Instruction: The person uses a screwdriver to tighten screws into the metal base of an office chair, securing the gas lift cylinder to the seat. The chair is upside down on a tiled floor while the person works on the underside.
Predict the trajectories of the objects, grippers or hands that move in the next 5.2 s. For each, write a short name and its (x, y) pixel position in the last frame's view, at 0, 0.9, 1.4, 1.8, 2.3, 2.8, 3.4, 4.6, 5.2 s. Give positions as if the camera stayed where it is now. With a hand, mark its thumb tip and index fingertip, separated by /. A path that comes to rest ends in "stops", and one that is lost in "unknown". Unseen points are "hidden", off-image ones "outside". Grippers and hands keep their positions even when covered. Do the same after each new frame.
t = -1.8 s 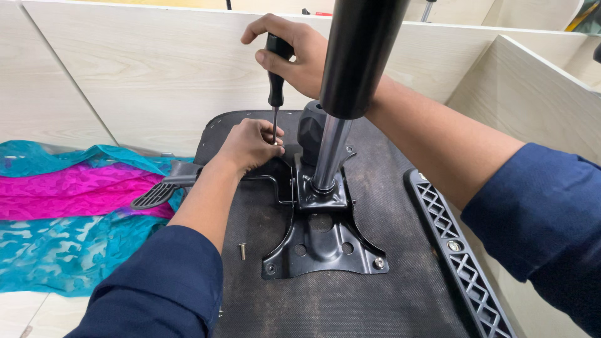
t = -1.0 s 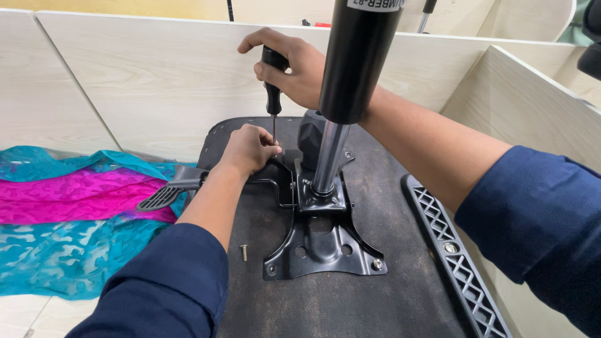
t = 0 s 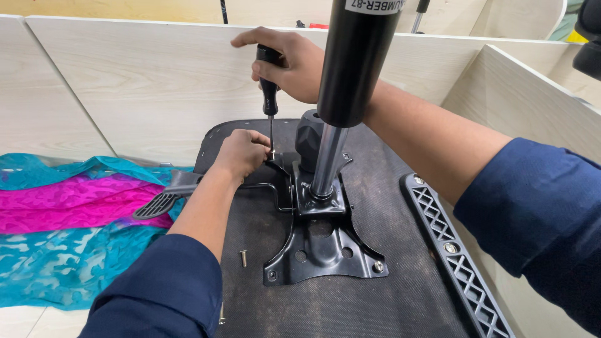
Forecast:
left hand: (259, 151)/(271, 147) (265, 148)/(274, 147) (274, 156)/(275, 152) (278, 154)/(272, 153) stops
right hand: (254, 68)/(237, 43) (257, 70)/(253, 64) (244, 70)/(219, 46) (254, 74)/(235, 49) (258, 61)/(245, 53) (263, 67)/(257, 60) (249, 62)/(237, 46) (257, 67)/(253, 57) (247, 63)/(227, 47)

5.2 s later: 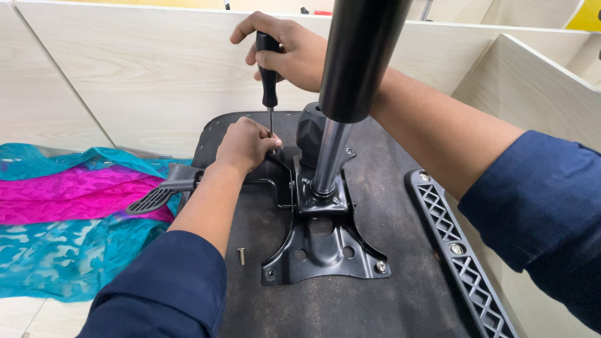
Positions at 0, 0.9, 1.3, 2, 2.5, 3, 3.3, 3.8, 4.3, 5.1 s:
left hand: (278, 143)/(272, 149) (278, 142)/(275, 146) (283, 138)/(279, 136) (280, 140)/(276, 143) stops
right hand: (247, 51)/(226, 33) (264, 55)/(248, 36) (261, 57)/(243, 39) (253, 59)/(251, 49) (252, 62)/(244, 48) (252, 59)/(248, 41) (260, 52)/(258, 47) (271, 53)/(267, 46) (261, 56)/(257, 48) (265, 54)/(259, 45)

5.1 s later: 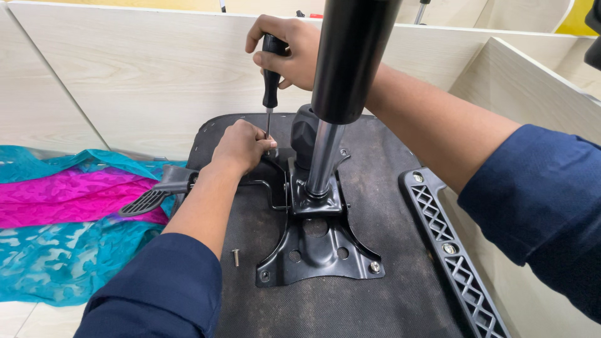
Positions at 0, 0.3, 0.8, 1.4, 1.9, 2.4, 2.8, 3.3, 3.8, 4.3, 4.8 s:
right hand: (258, 56)/(253, 47) (261, 58)/(245, 37) (259, 57)/(247, 42) (267, 58)/(268, 52) (264, 58)/(267, 51) (269, 66)/(267, 52) (260, 62)/(253, 46) (255, 58)/(260, 53) (254, 62)/(263, 55) (253, 61)/(259, 55) (244, 62)/(247, 52)

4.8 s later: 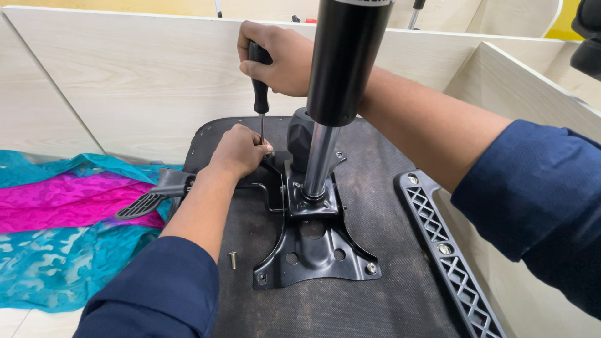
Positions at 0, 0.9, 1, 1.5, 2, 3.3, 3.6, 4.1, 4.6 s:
black-handled screwdriver: (261, 95) (275, 94) (276, 94) (280, 95) (280, 97) (265, 95) (266, 96) (268, 94) (272, 95)
right hand: (242, 65)/(245, 56) (268, 62)/(272, 57) (273, 67)/(270, 53) (285, 75)/(282, 57) (282, 78)/(286, 67) (255, 71)/(254, 56) (253, 67)/(263, 59) (257, 66)/(269, 59) (263, 64)/(271, 57)

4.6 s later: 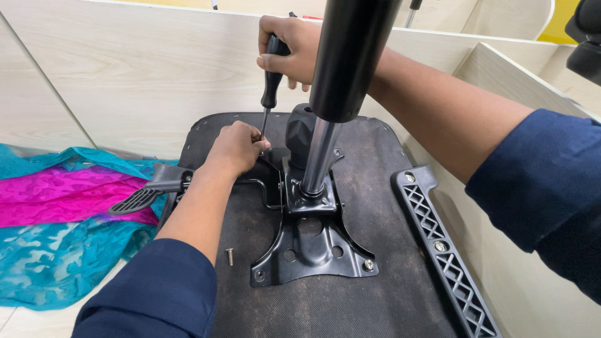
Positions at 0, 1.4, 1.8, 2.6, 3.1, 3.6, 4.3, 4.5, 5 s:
black-handled screwdriver: (270, 90) (276, 90) (274, 92) (272, 90) (274, 91) (281, 93) (291, 97) (280, 94) (274, 91)
right hand: (262, 58)/(270, 51) (272, 59)/(282, 52) (267, 65)/(274, 58) (275, 60)/(282, 57) (271, 65)/(275, 54) (273, 65)/(286, 60) (307, 86)/(298, 72) (283, 77)/(277, 60) (268, 68)/(270, 60)

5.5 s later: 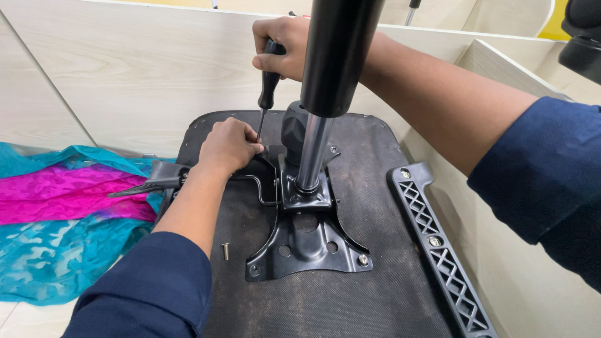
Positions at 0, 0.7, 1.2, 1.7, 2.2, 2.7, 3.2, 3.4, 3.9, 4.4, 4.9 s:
black-handled screwdriver: (268, 92) (267, 94) (273, 94) (269, 95) (277, 92) (281, 92) (269, 90) (268, 89) (273, 91) stops
right hand: (259, 61)/(270, 57) (263, 70)/(263, 56) (262, 64)/(273, 60) (269, 70)/(271, 60) (277, 73)/(297, 62) (276, 72)/(289, 61) (263, 66)/(269, 52) (254, 60)/(268, 55) (264, 56)/(282, 56) (263, 59)/(280, 57) (267, 66)/(272, 54)

